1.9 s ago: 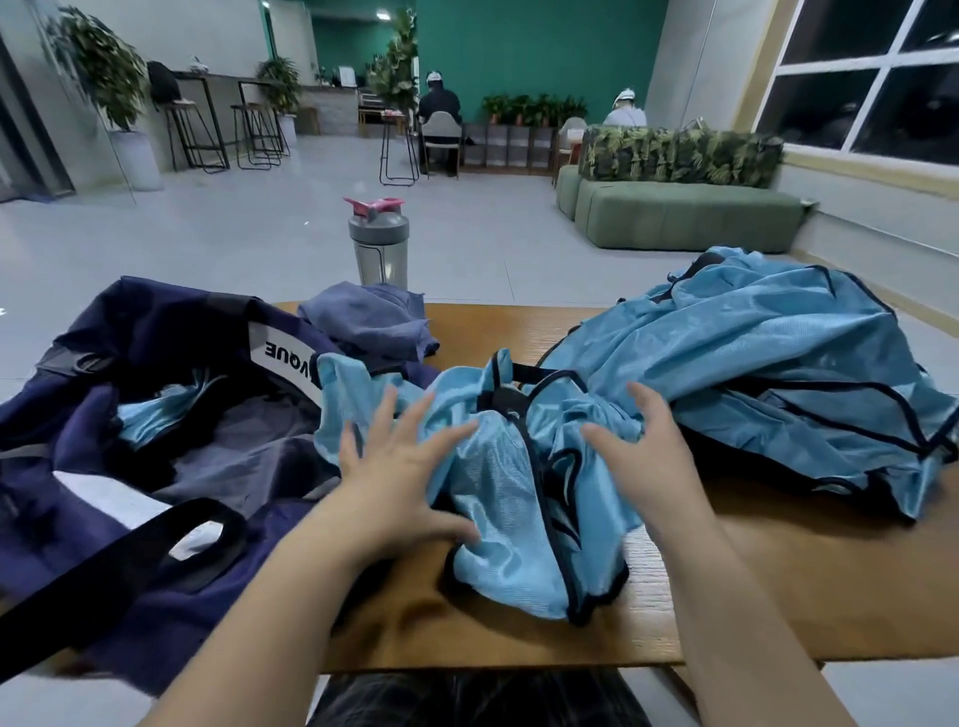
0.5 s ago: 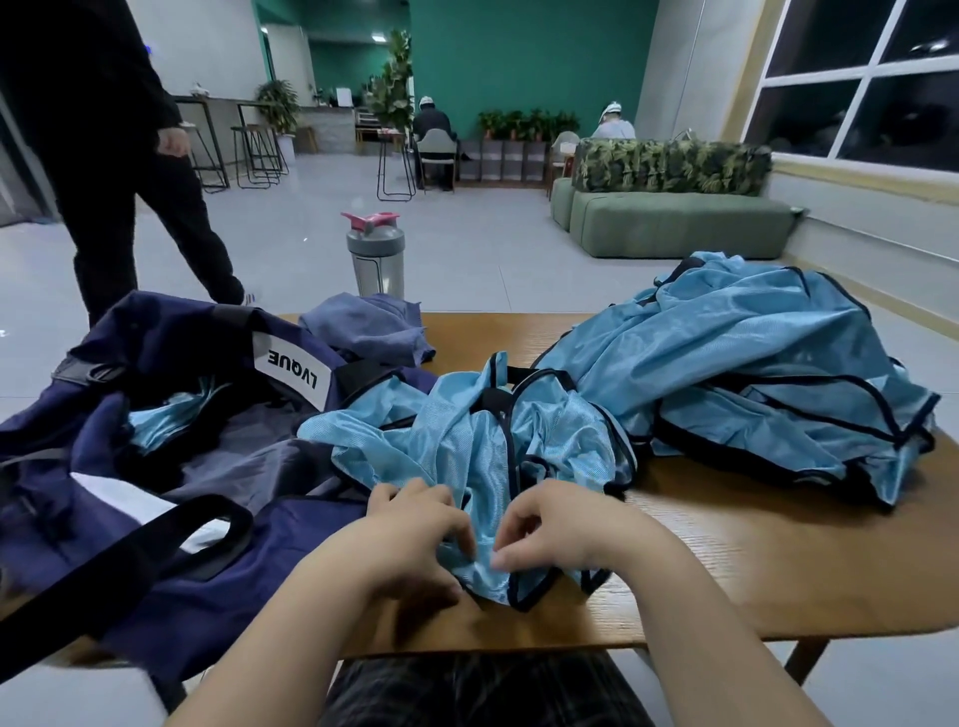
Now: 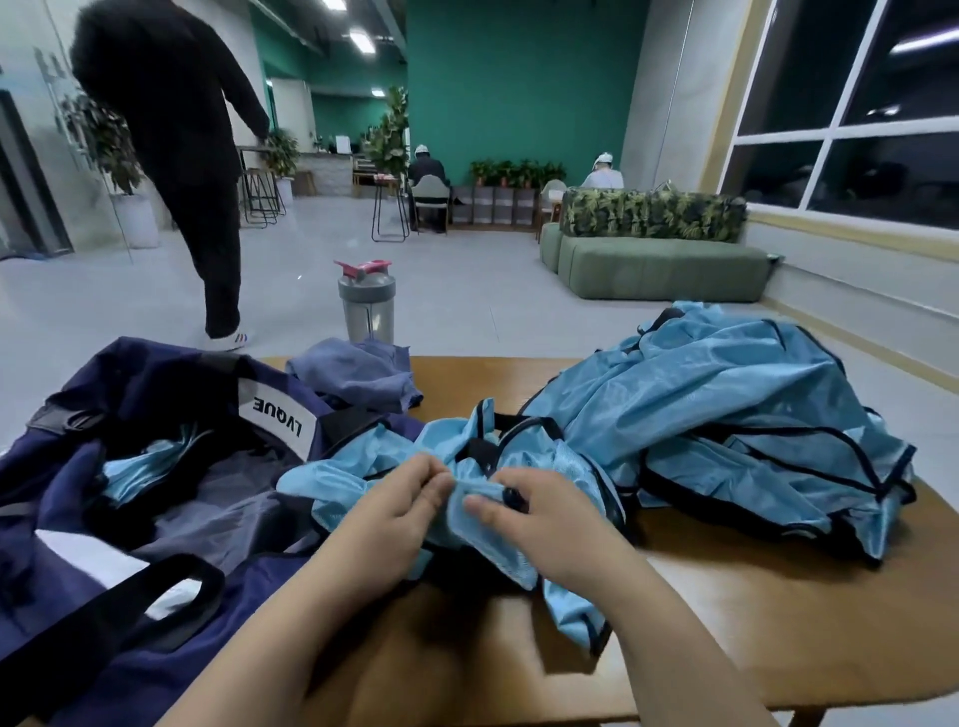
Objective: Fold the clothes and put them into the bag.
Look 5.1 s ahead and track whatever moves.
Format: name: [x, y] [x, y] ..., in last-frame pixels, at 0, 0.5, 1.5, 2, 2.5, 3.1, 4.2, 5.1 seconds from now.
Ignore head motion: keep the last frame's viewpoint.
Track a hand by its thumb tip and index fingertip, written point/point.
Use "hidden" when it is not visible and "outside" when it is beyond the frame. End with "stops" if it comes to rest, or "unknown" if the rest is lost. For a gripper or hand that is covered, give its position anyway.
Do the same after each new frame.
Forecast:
light blue vest with black trim: [487, 502] [493, 484] [490, 387] [473, 430] [460, 458] [490, 514] [507, 533] [544, 559]
left hand: [458, 470]/[451, 494] [461, 442]/[461, 436] [500, 264]/[476, 160] [299, 280]/[335, 269] [278, 269]/[309, 273] [462, 399]/[470, 346] [455, 436]/[455, 408] [466, 558]/[548, 538]
right hand: [458, 497]/[494, 519] [513, 399]/[541, 430] [502, 80]/[480, 103] [499, 317]/[496, 316] [547, 315]/[567, 328] [471, 400]/[458, 368] [532, 443]/[513, 425] [514, 446]/[514, 457]

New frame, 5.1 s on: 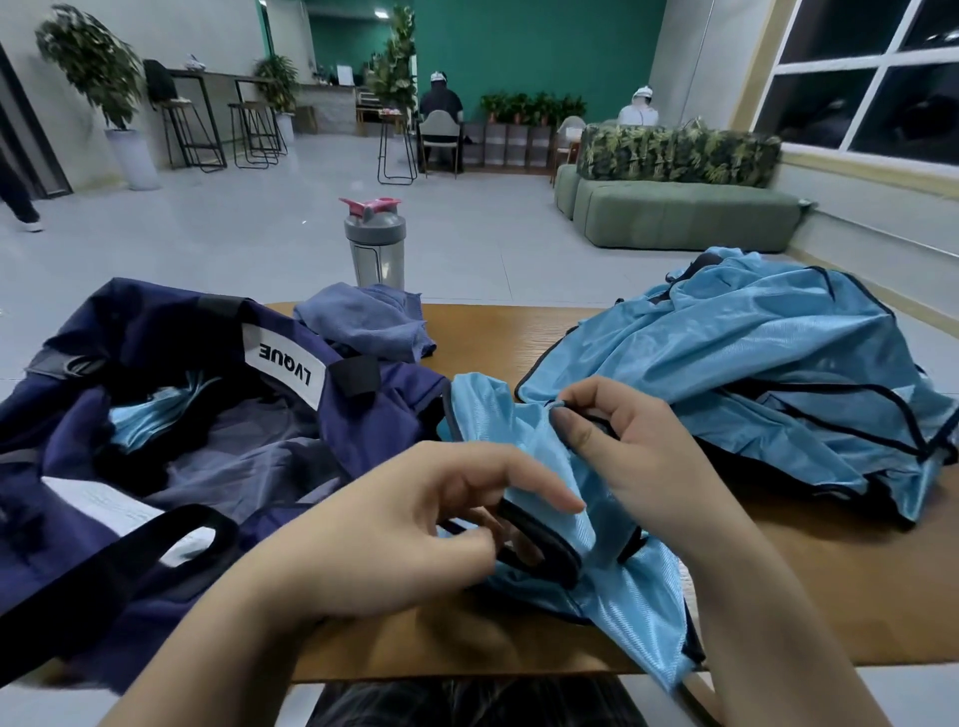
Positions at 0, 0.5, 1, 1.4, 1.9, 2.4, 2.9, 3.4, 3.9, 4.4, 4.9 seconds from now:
light blue vest with black trim: [577, 532] [578, 525] [558, 536] [541, 521] [556, 542] [552, 562] [551, 562] [546, 532] [548, 525] [501, 378] [518, 298]
left hand: [490, 527]/[584, 511] [518, 436]/[533, 455] [515, 462]/[533, 472] [453, 453]/[486, 455] [538, 428]/[537, 442] [515, 424]/[502, 427] [518, 435]/[500, 439] [498, 452]/[488, 483] [508, 444]/[506, 451] [469, 57]/[502, 70] outside
right hand: [542, 407]/[541, 419] [587, 373]/[583, 386] [543, 422]/[548, 377] [555, 411]/[547, 413] [532, 403]/[536, 417] [520, 446]/[484, 432] [515, 465]/[501, 448] [619, 451]/[574, 434] [591, 414]/[591, 411] [587, 131]/[570, 139] outside

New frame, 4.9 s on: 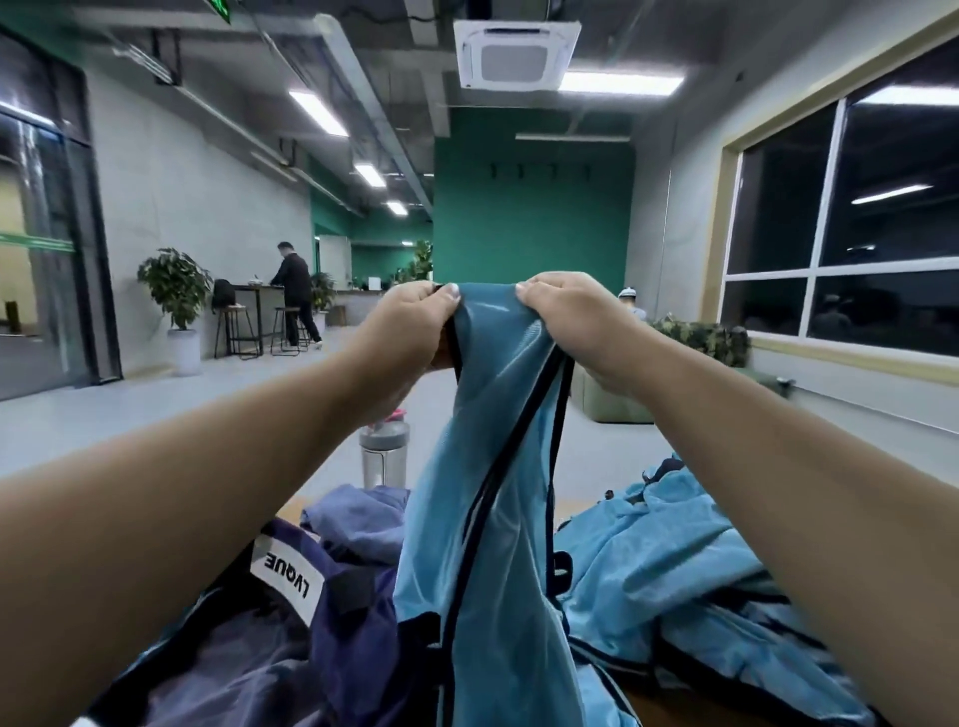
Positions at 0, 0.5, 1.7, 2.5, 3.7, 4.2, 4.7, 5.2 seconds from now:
light blue vest with black trim: [487, 532] [535, 524] [514, 324] [548, 440] [501, 617] [497, 658] [502, 671] [527, 651]
left hand: [459, 288]/[480, 315] [522, 516]/[529, 529] [455, 114]/[459, 138] [467, 252]/[459, 224] [434, 574]/[469, 567] [429, 577]/[459, 571] [445, 570]/[449, 562] [452, 544]/[460, 546]
right hand: [513, 288]/[517, 313] [611, 274]/[598, 297] outside [670, 116]/[667, 148] [540, 469]/[535, 472] [506, 583]/[500, 541] [535, 588]/[570, 595] [570, 547]/[582, 545]

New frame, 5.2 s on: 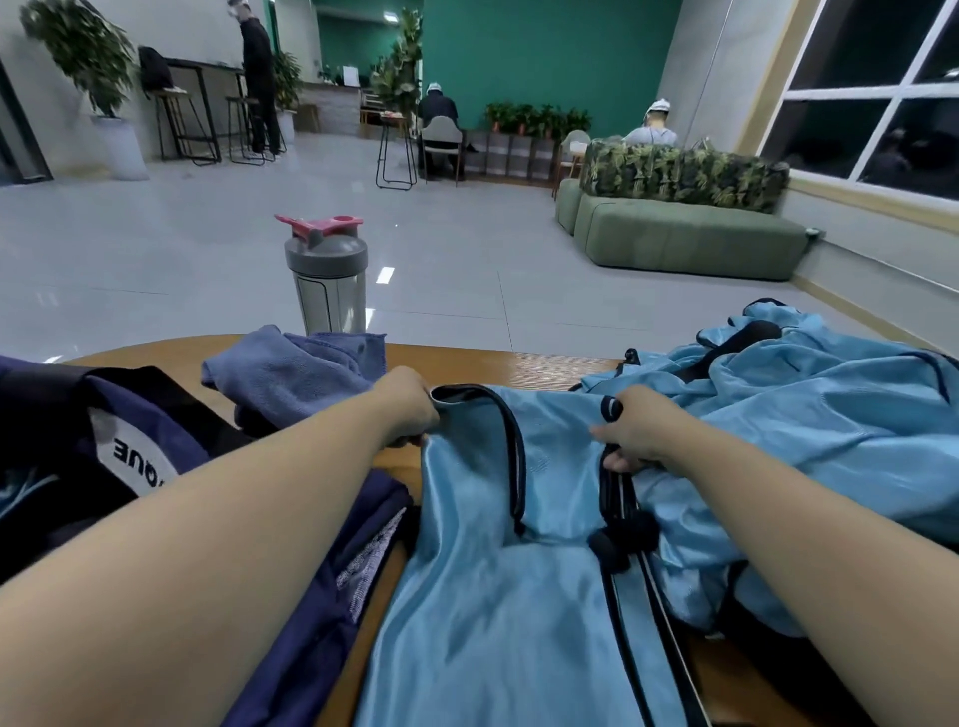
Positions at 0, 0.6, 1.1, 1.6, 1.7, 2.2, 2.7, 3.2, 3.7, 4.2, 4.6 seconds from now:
light blue vest with black trim: [517, 562] [523, 696] [552, 700] outside outside outside outside outside outside outside outside
navy duffel bag: [135, 487] [135, 487] [135, 487] [135, 487] [135, 487] [43, 627] [55, 629] [41, 629] outside stops
left hand: [423, 419]/[433, 424] [382, 676]/[401, 637] outside/[557, 719] outside outside [424, 601]/[424, 578] [433, 532]/[462, 516] [446, 510]/[464, 501] [500, 600]/[474, 559] [441, 582]/[418, 557] [405, 511]/[403, 515]
right hand: [588, 433]/[607, 432] [683, 642]/[623, 596] [662, 603]/[631, 566] [726, 582]/[709, 520] [622, 635]/[595, 581] [567, 657]/[568, 558] [561, 648]/[568, 565] [562, 650]/[565, 567] [557, 579]/[534, 505] [631, 604]/[647, 583] [695, 596]/[691, 582]

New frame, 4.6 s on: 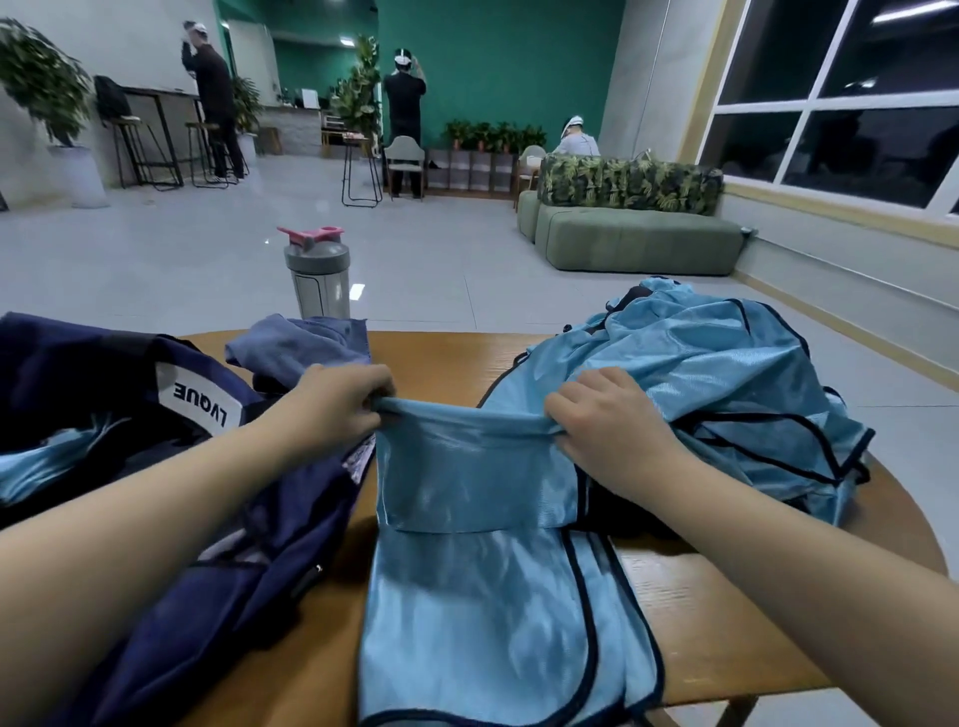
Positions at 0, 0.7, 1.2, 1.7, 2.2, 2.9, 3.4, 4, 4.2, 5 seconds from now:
light blue vest with black trim: [494, 555] [485, 634] [479, 603] [481, 567] [492, 528] [479, 581] [416, 590] [101, 504] [111, 500] [163, 477]
navy duffel bag: [150, 480] [150, 480] [150, 480] [150, 480] [150, 480] [150, 480] [150, 480] [91, 574] [107, 566] [130, 559]
left hand: [391, 410]/[390, 406] [441, 546]/[470, 560] [385, 607]/[441, 585] [382, 613]/[440, 579] [453, 537]/[426, 571] [423, 546]/[394, 526] [376, 509]/[382, 442] outside [30, 417]/[49, 417] outside/[12, 390]
right hand: [578, 449]/[570, 434] [557, 656]/[534, 632] [579, 726]/[516, 649] [571, 579]/[552, 585] [568, 514]/[549, 516] [509, 518]/[499, 449] [379, 530]/[379, 504] [149, 451]/[136, 446] [161, 462]/[161, 468] [183, 443]/[184, 432]

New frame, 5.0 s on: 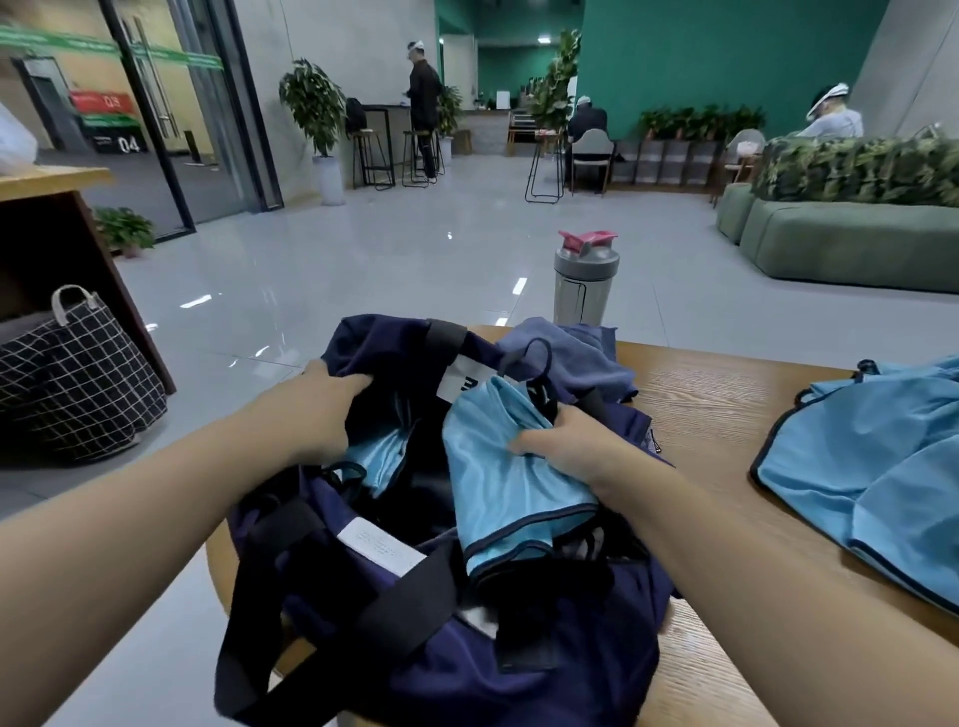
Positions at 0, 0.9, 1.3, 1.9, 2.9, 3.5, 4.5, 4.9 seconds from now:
light blue vest with black trim: [509, 480] [390, 450] [378, 435] [360, 411] [346, 462] [370, 426] stops
navy duffel bag: [435, 532] [437, 480] [448, 479] [449, 485] [447, 488] [411, 515] [480, 511] [493, 512]
left hand: [334, 428]/[371, 368] [335, 391]/[373, 341] [339, 396]/[374, 340] [332, 408]/[369, 336] [328, 409]/[357, 349] [607, 451]/[590, 391] [688, 554]/[691, 515] [721, 594]/[715, 510]
right hand: [507, 444]/[506, 432] [415, 409]/[403, 410] [365, 414]/[383, 414] [359, 459]/[353, 450] [329, 471]/[372, 429] [599, 506]/[586, 489] outside [816, 633]/[776, 596]

